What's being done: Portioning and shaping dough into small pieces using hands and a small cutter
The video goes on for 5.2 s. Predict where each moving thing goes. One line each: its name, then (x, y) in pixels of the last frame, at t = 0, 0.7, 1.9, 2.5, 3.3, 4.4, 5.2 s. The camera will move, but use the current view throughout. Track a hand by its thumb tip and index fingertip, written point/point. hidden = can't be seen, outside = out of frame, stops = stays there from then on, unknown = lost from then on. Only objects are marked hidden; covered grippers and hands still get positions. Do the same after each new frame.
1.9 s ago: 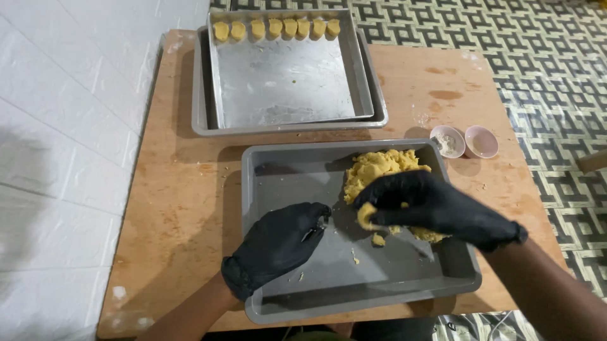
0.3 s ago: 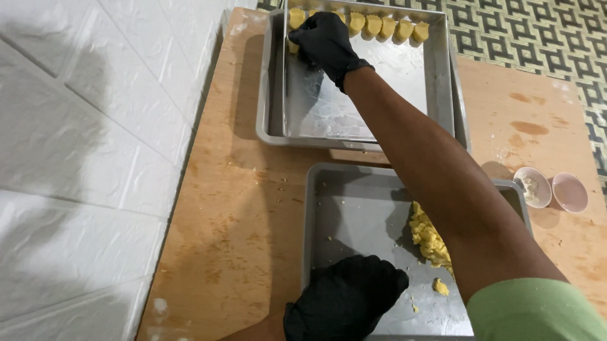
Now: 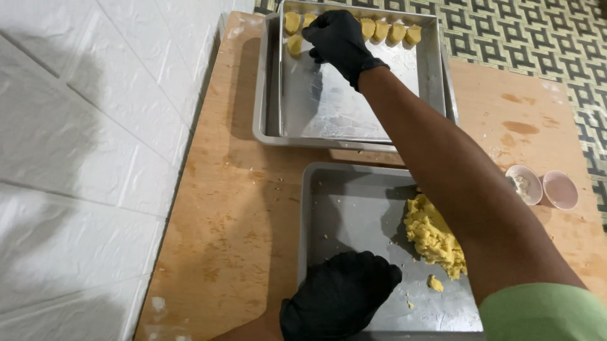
small metal cutter: hidden (397, 278) (386, 240) (413, 280) (425, 285) stops
right hand: (302, 29)/(307, 33) (508, 302)/(488, 278) (418, 304)/(407, 291) (509, 273)/(509, 257) (466, 282)/(467, 266) (482, 293)/(485, 279) (478, 295)/(474, 281)

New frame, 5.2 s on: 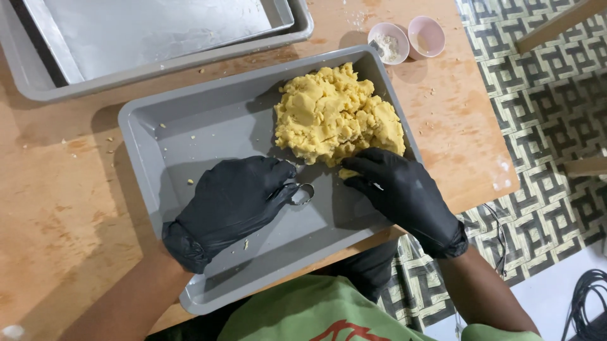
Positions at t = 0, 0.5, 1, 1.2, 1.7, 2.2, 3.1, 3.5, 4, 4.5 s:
small yellow dough portion: (348, 173) (378, 147) (369, 148) (365, 149) (354, 151) (363, 168) (314, 196) (309, 196) stops
left hand: (291, 190)/(287, 177) (288, 190)/(287, 174) (290, 191)/(283, 178) (295, 188)/(279, 180) (299, 189)/(283, 179) (302, 207)/(297, 159) (300, 195)/(307, 174) (304, 213)/(304, 165) (308, 214)/(312, 172) (310, 203)/(308, 170)
right hand: (354, 179)/(348, 167) (368, 154)/(372, 136) (373, 126)/(368, 119) (374, 127)/(365, 103) (362, 158)/(357, 151) (367, 173)/(347, 166) (321, 205)/(308, 186) (315, 201)/(309, 192) (339, 197)/(328, 188) (326, 197)/(318, 185)

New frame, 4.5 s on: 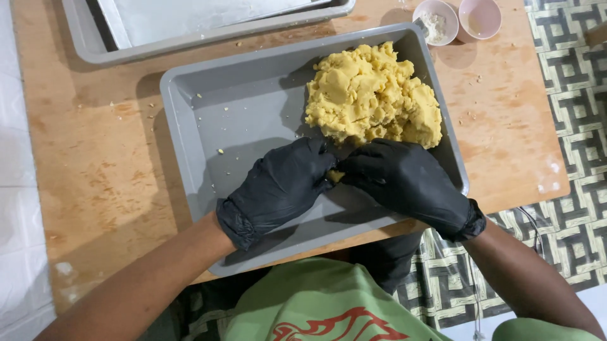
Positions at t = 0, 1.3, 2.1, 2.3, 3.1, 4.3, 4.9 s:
left hand: (337, 185)/(338, 152) (331, 175)/(341, 151) (334, 178)/(343, 149) (332, 173)/(344, 150) (346, 191)/(343, 139) (342, 180)/(325, 166) (339, 182)/(331, 160)
right hand: (354, 180)/(347, 167) (355, 177)/(344, 166) (356, 182)/(344, 165) (351, 180)/(345, 165) (372, 169)/(357, 162) (388, 117)/(400, 108) (394, 137)/(391, 120)

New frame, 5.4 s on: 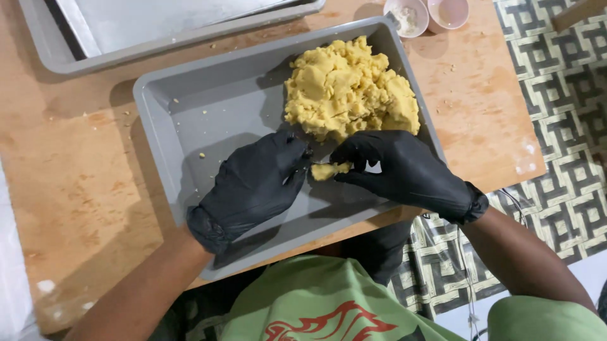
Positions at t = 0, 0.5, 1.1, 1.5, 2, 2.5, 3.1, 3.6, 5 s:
left hand: (306, 169)/(309, 142) (293, 193)/(303, 167) (306, 207)/(304, 172) (306, 202)/(296, 177) (297, 197)/(295, 158) (316, 187)/(306, 144) (317, 195)/(303, 157) (328, 206)/(307, 157) (320, 218)/(307, 166)
right hand: (340, 178)/(337, 162) (330, 178)/(320, 171) (351, 173)/(324, 166) (372, 155)/(319, 166) (372, 164)/(321, 166) (339, 175)/(345, 161) (344, 169)/(343, 157) (339, 178)/(339, 174) (342, 165)/(340, 152)

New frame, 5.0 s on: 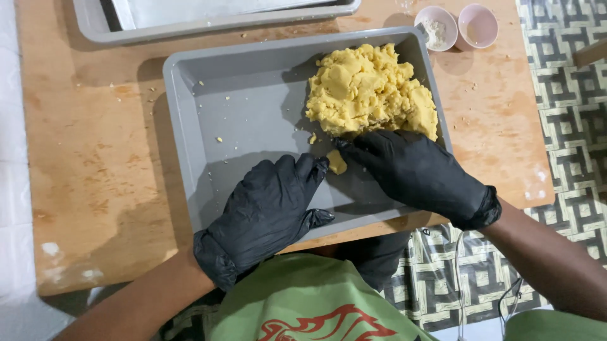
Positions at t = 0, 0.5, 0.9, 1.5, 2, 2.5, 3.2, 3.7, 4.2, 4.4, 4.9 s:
left hand: (329, 214)/(323, 160) (324, 212)/(320, 157) (323, 208)/(321, 152) (321, 197)/(325, 144) (319, 191)/(326, 144) (321, 186)/(342, 146) (332, 213)/(350, 158) (312, 175)/(358, 173) (324, 200)/(324, 161) (321, 201)/(319, 164) (318, 205)/(321, 164)
right hand: (359, 163)/(357, 151) (369, 173)/(369, 166) (375, 172)/(361, 163) (340, 184)/(325, 154) (335, 175)/(348, 159) (395, 110)/(390, 92) (385, 110)/(390, 96) (369, 147)/(357, 131) (366, 177)/(344, 148) (362, 181)/(341, 151) (370, 191)/(362, 186)

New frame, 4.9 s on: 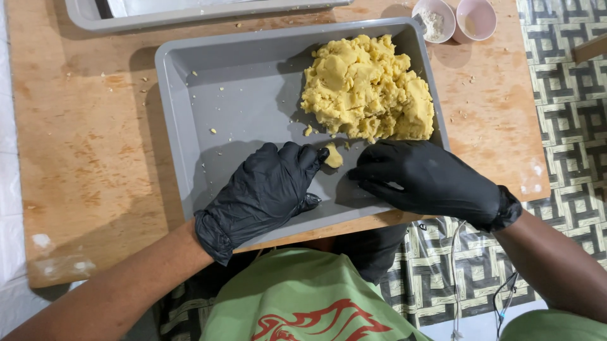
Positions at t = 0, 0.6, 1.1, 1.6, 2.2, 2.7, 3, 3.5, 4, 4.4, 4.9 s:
left hand: (314, 197)/(317, 156) (335, 196)/(346, 157) (321, 202)/(336, 149) (329, 204)/(338, 141) (327, 196)/(331, 132) (321, 201)/(319, 143) (316, 186)/(317, 144) (334, 173)/(335, 129) (337, 165)/(339, 135) (336, 158)/(338, 142) (332, 159)/(336, 142)
right hand: (365, 182)/(358, 178) (379, 134)/(368, 96) (379, 133)/(377, 85) (379, 136)/(374, 90) (367, 162)/(354, 133) (360, 168)/(339, 151) (365, 162)/(353, 151) (355, 174)/(363, 164) (353, 168)/(351, 152) (352, 169)/(346, 158) (351, 167)/(345, 156)

